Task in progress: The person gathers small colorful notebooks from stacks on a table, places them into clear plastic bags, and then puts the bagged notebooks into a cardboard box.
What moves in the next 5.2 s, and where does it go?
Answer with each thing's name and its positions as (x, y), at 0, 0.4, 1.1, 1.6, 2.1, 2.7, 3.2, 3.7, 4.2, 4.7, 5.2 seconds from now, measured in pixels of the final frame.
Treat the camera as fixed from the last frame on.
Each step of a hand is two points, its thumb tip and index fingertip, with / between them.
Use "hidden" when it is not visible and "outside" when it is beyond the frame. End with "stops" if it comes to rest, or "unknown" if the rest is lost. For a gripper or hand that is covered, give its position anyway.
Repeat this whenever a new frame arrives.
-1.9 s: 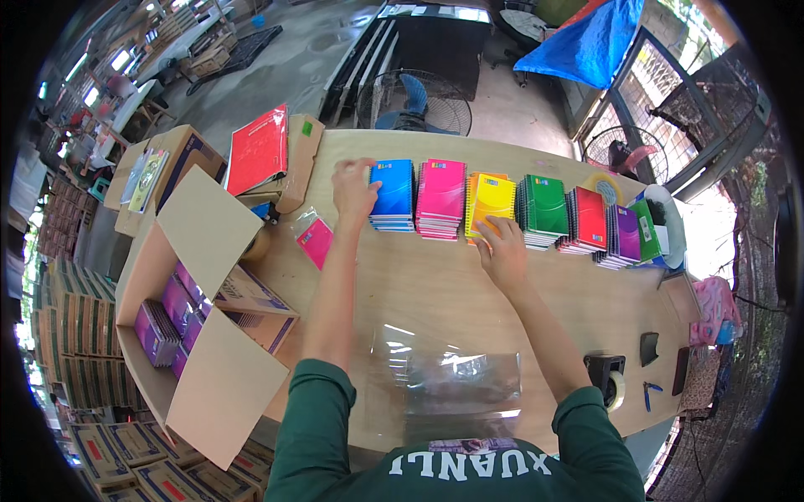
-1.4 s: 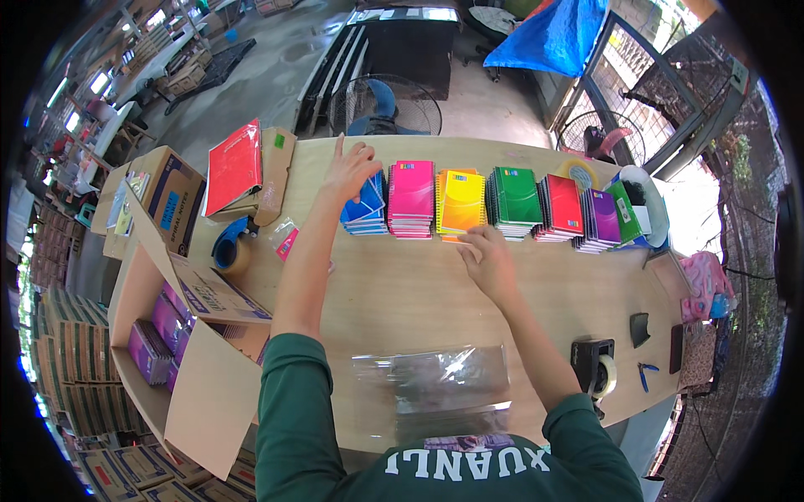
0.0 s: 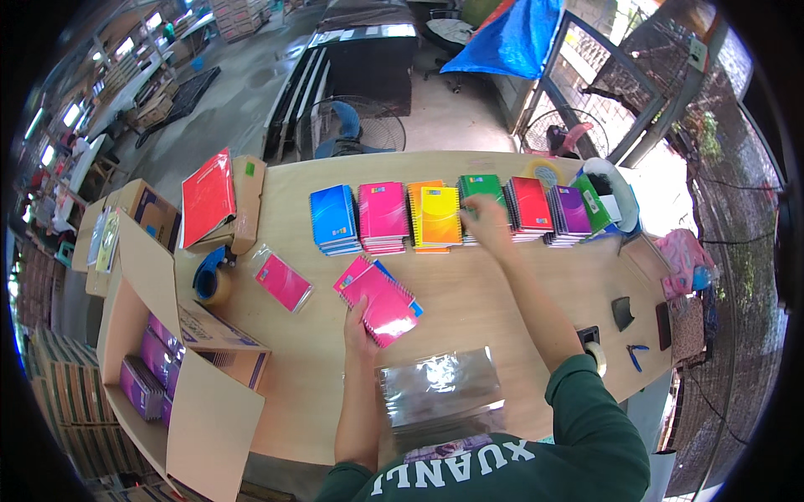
bundle of small colorful spiral notebooks: (379, 302) (408, 304) (423, 302) (415, 301) (434, 312) (382, 303) (434, 325) (445, 319) (472, 384) (510, 406) (452, 401)
left hand: (363, 296)/(368, 283) (397, 295)/(399, 284) (414, 304)/(416, 294) (409, 303)/(402, 289) (408, 301)/(431, 297) (380, 318)/(380, 298) (409, 327)/(426, 313) (435, 318)/(443, 306) (477, 410)/(466, 371) (440, 443)/(428, 409) (462, 434)/(423, 381)
right hand: (456, 216)/(465, 203) (531, 205)/(546, 199) (479, 226)/(490, 219) (461, 222)/(475, 190) (473, 298)/(435, 301) (422, 235)/(422, 199) (483, 301)/(457, 299) (590, 229)/(587, 213) (515, 417)/(498, 383) (517, 421)/(517, 391) (462, 444)/(469, 369)

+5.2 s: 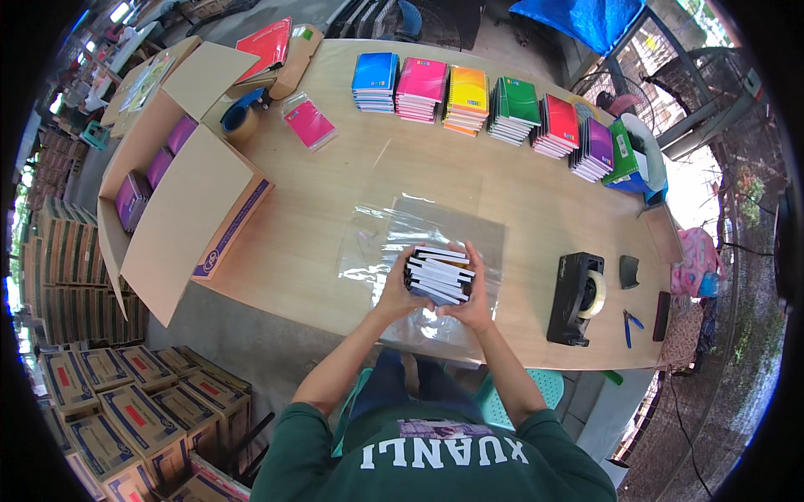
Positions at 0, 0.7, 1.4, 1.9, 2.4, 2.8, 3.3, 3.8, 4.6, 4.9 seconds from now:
bundle of small colorful spiral notebooks: (440, 275) (442, 285) (437, 293) (450, 289) (446, 283) stops
clear plastic wrapping sheet: (421, 270) (421, 270) (421, 270) (421, 270) (421, 270) (430, 286) (439, 289) (437, 296) (438, 282) (439, 283)
left hand: (439, 314)/(418, 242) (428, 307)/(429, 260) (435, 321)/(429, 267) (398, 339)/(396, 313) (401, 340)/(398, 316) (411, 345)/(411, 332) (415, 322)/(409, 316) (418, 340)/(412, 331) (453, 340)/(462, 308) (456, 337)/(463, 304)
right hand: (436, 317)/(469, 240) (434, 318)/(473, 261) (431, 308)/(463, 272) (431, 286)/(447, 257) (423, 282)/(442, 254) (431, 273)/(445, 240) (429, 344)/(434, 329) (437, 339)/(436, 332) (499, 283)/(500, 280) (497, 245)/(499, 242)

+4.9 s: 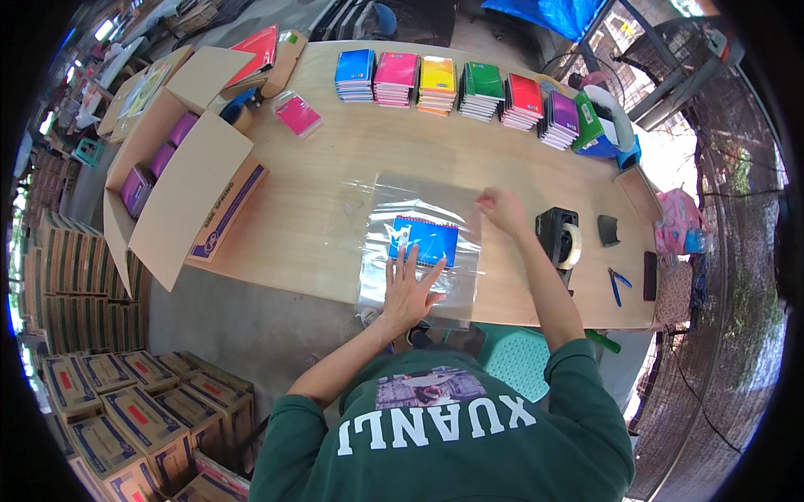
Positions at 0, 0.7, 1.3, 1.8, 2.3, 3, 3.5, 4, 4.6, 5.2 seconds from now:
left hand: (441, 294)/(443, 260) (441, 303)/(443, 270) (439, 302)/(443, 271) (439, 300)/(443, 270) (441, 288)/(434, 251) (443, 286)/(428, 253) (441, 275)/(424, 237) (410, 266)/(418, 241) (400, 265)/(409, 245) (397, 261)/(405, 242)
right hand: (471, 207)/(474, 206) (434, 196)/(440, 197) (447, 202)/(443, 200) (446, 201)/(443, 200) (437, 207)/(431, 206) (425, 252)/(421, 248) (419, 252)/(414, 246) (418, 270)/(420, 247) (486, 255)/(495, 232) (560, 294)/(558, 300)

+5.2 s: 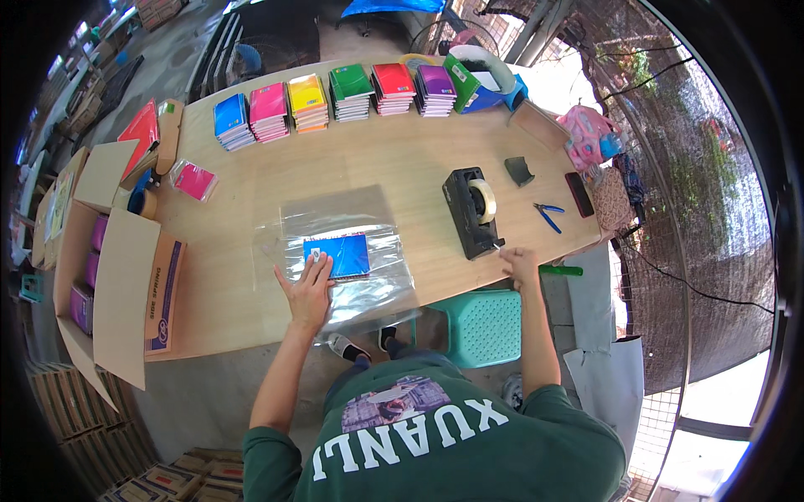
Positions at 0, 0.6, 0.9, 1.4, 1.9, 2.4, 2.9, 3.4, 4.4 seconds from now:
bundle of small colorful spiral notebooks: (335, 256) (342, 254) (346, 252) (342, 249) (358, 259) (352, 259) (349, 261) (353, 257) (353, 264)
clear plastic wrapping sheet: (339, 257) (341, 255) (345, 254) (341, 251) (357, 259) (352, 261) (348, 261) (352, 257) (352, 264)
left hand: (330, 279)/(330, 259) (337, 277)/(337, 257) (313, 283)/(296, 253) (363, 285)/(317, 263) (369, 301)/(326, 266) (350, 298)/(321, 274) (329, 300)/(355, 274) (327, 296)/(364, 274) (359, 283)/(351, 268)
right hand: (498, 249)/(499, 255) (350, 257)/(367, 215) (368, 268)/(372, 220) (348, 271)/(354, 216) (361, 285)/(361, 237) (394, 274)/(381, 238) (379, 250)/(379, 247) (356, 265)/(335, 233) (354, 260)/(343, 204)

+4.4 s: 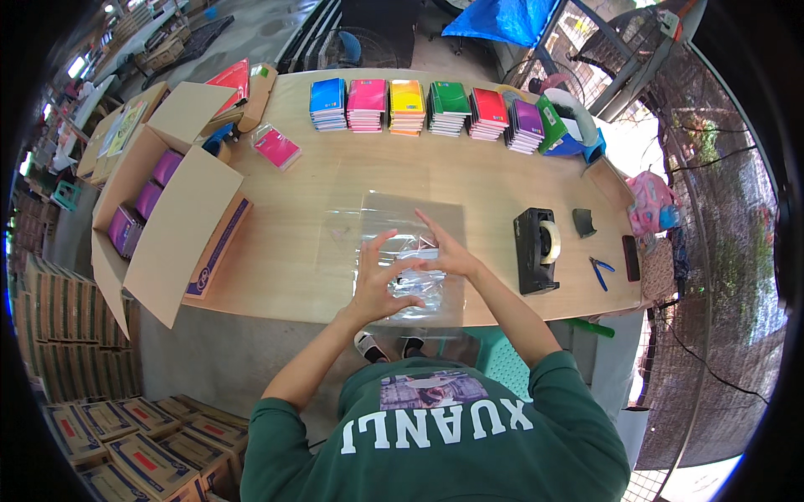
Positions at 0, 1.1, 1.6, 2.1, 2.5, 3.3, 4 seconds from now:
left hand: (422, 288)/(419, 273) (414, 273)/(413, 267) (414, 272)/(411, 268) (420, 273)/(418, 273) (423, 283)/(422, 226) (391, 281)/(413, 258) (416, 291)/(380, 259)
right hand: (417, 267)/(419, 211) (510, 262)/(518, 250) (550, 290)/(549, 298) (435, 274)/(473, 247) (427, 296)/(453, 275) (447, 290)/(437, 265) (416, 299)/(439, 250)

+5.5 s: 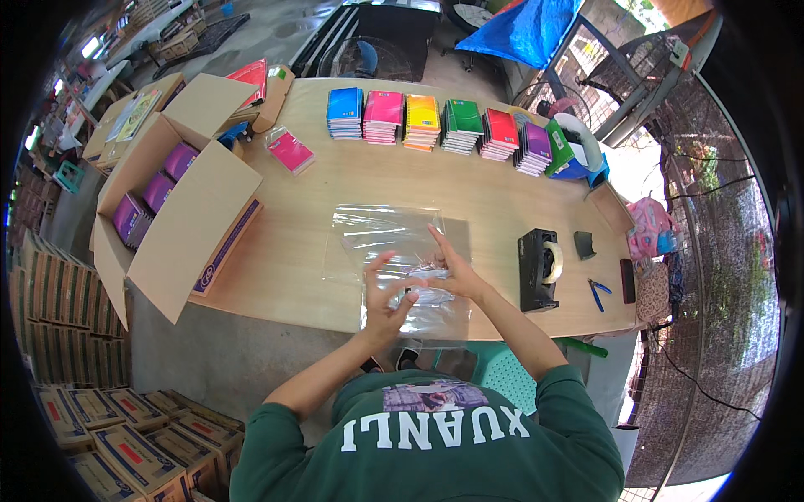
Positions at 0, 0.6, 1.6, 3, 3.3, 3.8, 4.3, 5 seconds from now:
bundle of small colorful spiral notebooks: (428, 289) (428, 288) (423, 282) (434, 287) (438, 283) (150, 156) (141, 190) (141, 190)
clear plastic wrapping sheet: (428, 286) (428, 288) (423, 282) (434, 287) (438, 283) (150, 156) (141, 190) (141, 190)
left hand: (429, 304)/(424, 282) (430, 296)/(421, 291) (421, 287)/(420, 281) (437, 312)/(422, 254) (423, 308)/(427, 279) (383, 296)/(381, 260) (375, 312)/(375, 264) (326, 113)/(311, 108)
right hand: (424, 287)/(431, 227) (440, 263)/(441, 236) (495, 286)/(501, 274) (438, 303)/(479, 276) (462, 282)/(441, 283) (148, 145)/(163, 138) (195, 206)/(173, 174) (363, 124)/(370, 125)

